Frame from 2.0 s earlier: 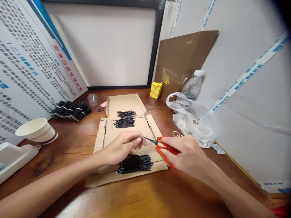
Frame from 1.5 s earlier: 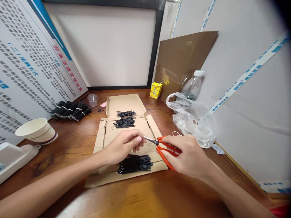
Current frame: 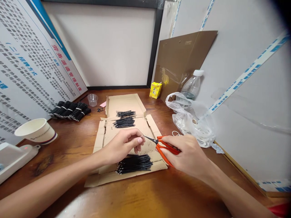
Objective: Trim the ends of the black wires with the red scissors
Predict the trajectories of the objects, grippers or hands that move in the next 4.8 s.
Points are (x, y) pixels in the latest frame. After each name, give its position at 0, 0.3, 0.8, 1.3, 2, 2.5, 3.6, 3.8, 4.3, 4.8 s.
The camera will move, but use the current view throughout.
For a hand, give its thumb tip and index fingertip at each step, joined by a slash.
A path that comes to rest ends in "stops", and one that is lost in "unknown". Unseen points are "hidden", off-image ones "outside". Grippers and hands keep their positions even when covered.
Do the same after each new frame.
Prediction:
right hand: (161, 145)/(164, 151) (161, 147)/(161, 149) (162, 148)/(161, 149) (162, 149)/(160, 150) (161, 148)/(159, 148) (161, 148)/(160, 150) (162, 145)/(161, 148) stops

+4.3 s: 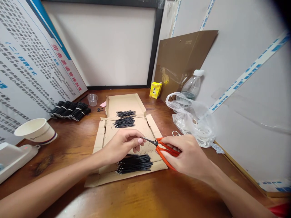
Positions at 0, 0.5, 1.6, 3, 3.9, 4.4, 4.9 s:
short black wire: (135, 138) (135, 138) (127, 127) hidden hidden hidden hidden
left hand: (144, 141)/(145, 145) (143, 140)/(145, 145) (130, 126)/(126, 129) (133, 154)/(134, 157) (137, 155)/(137, 158) (143, 139)/(143, 145) (143, 139)/(143, 145)

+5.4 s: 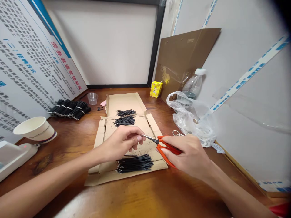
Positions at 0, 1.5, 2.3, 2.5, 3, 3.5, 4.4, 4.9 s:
short black wire: (135, 136) (135, 136) (129, 126) (129, 127) hidden hidden hidden hidden
short black wire: hidden hidden hidden hidden hidden hidden (151, 186) (157, 189)
left hand: (142, 137)/(144, 144) (142, 138)/(144, 145) (130, 126)/(130, 128) (130, 126)/(130, 128) (130, 126)/(133, 129) (137, 157)/(135, 159) (137, 154)/(138, 160) unknown
right hand: (163, 144)/(163, 149) (163, 146)/(161, 146) (162, 143)/(161, 145) stops

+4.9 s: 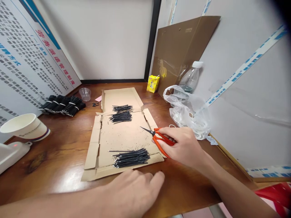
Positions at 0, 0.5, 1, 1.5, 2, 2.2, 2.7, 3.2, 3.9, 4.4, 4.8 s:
short black wire: (153, 182) (159, 185) (146, 161) (133, 138) (130, 135) (130, 135) (130, 135) (130, 135) (120, 126) (118, 123) (119, 124)
right hand: (158, 137)/(158, 138) (157, 137)/(157, 139) (157, 136)/(158, 140) (159, 139)/(158, 139) (158, 142)/(155, 140) (157, 141)/(155, 141) (157, 141)/(155, 140) (156, 141)/(157, 144) (157, 139)/(154, 138) stops

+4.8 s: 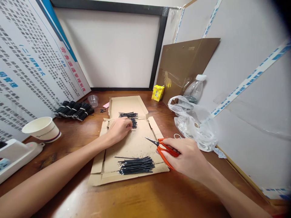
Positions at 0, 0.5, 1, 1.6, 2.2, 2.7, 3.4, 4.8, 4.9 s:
left hand: (129, 126)/(131, 128) (132, 128)/(132, 132) (134, 156)/(135, 162) (142, 142)/(147, 146) (144, 142)/(143, 145) (145, 143)/(144, 145) (146, 143)/(145, 146) (148, 145)/(142, 145) (148, 145)/(142, 146)
right hand: (162, 147)/(160, 147) (162, 147)/(161, 148) (163, 147)/(162, 149) (164, 148)/(162, 147) (162, 150)/(160, 149) (162, 150)/(164, 154) stops

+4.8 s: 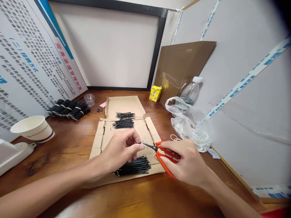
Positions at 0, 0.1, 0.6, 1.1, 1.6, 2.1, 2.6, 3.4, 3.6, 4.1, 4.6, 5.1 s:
short black wire: (135, 143) (135, 143) (135, 144) (136, 143) (135, 143) (135, 144) (135, 144) (135, 144) (135, 144) (126, 134) hidden hidden
left hand: (144, 146)/(139, 147) (144, 146)/(138, 147) (145, 147)/(139, 148) (144, 146)/(137, 148) (144, 145)/(137, 148) (144, 147)/(136, 148) (145, 148)/(135, 148) (144, 147)/(135, 148) (145, 147)/(136, 148) (126, 134)/(126, 135) (126, 128)/(125, 130) (130, 155)/(130, 159)
right hand: (160, 153)/(159, 153) (160, 153)/(159, 153) (160, 152)/(159, 154) (160, 153)/(159, 153) (160, 152)/(158, 151) (160, 152)/(161, 157) (160, 153)/(161, 158) (160, 153)/(162, 158) (160, 152)/(161, 157) (161, 147)/(160, 149) stops

